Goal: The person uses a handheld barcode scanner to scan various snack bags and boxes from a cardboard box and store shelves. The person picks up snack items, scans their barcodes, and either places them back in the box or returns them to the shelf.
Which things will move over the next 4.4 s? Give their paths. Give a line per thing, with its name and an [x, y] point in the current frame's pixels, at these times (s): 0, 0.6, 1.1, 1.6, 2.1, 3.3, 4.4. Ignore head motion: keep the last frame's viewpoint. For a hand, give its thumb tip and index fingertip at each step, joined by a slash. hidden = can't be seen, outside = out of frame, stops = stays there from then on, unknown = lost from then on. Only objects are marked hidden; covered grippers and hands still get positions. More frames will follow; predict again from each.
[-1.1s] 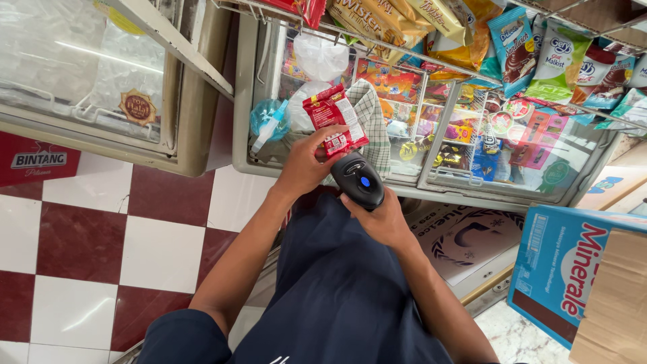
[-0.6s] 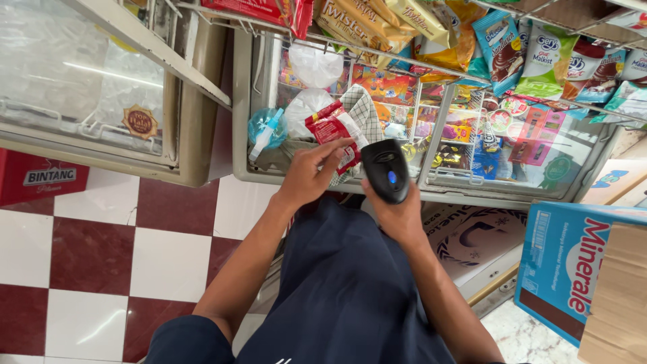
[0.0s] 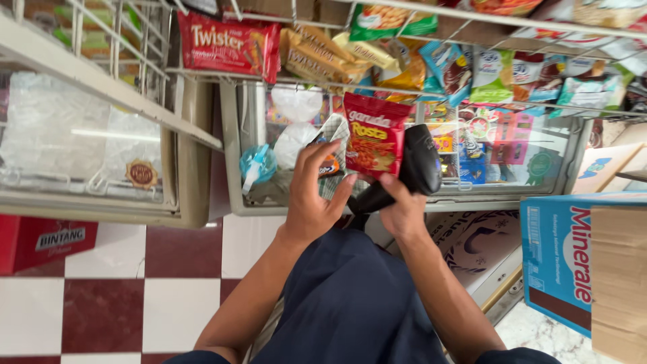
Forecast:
black handheld barcode scanner: [414, 165] [550, 117] [521, 55] [511, 63] [456, 153] [361, 162] [335, 169]
red Garuda Rosta snack bag: [374, 135] [557, 14] outside outside outside stops
orange and black Gery snack bag: [328, 164] [328, 164] [328, 164] [328, 164] hidden [328, 178] [269, 177]
left hand: [354, 178]/[340, 142] [470, 76]/[507, 47] [468, 30]/outside [463, 40]/outside [362, 136]/[363, 130] [326, 198]/[320, 184] [285, 198]/[277, 182]
right hand: [379, 178]/[389, 145] [492, 114]/[545, 83] [484, 63]/[557, 2] [474, 69]/[544, 13] [427, 153]/[435, 141] [351, 166]/[349, 158] [315, 185]/[321, 158]

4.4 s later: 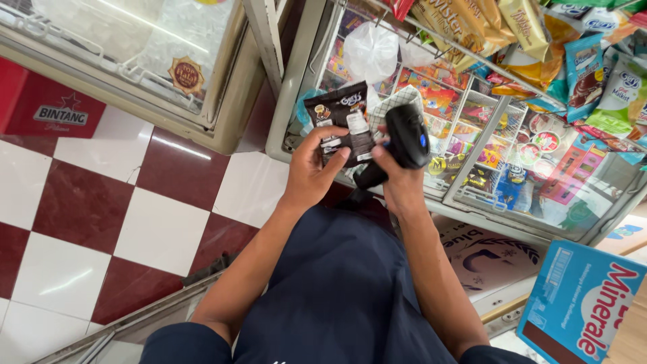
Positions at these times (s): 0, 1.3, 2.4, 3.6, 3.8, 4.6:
black handheld barcode scanner: [404, 140] [413, 145] [462, 14] outside outside outside
orange and black Gery snack bag: [342, 123] [340, 105] outside outside outside hidden
left hand: [347, 152]/[345, 132] [339, 130]/[335, 116] outside outside outside outside
right hand: [378, 150]/[393, 124] [373, 156]/[381, 142] [407, 38]/[430, 1] outside outside outside

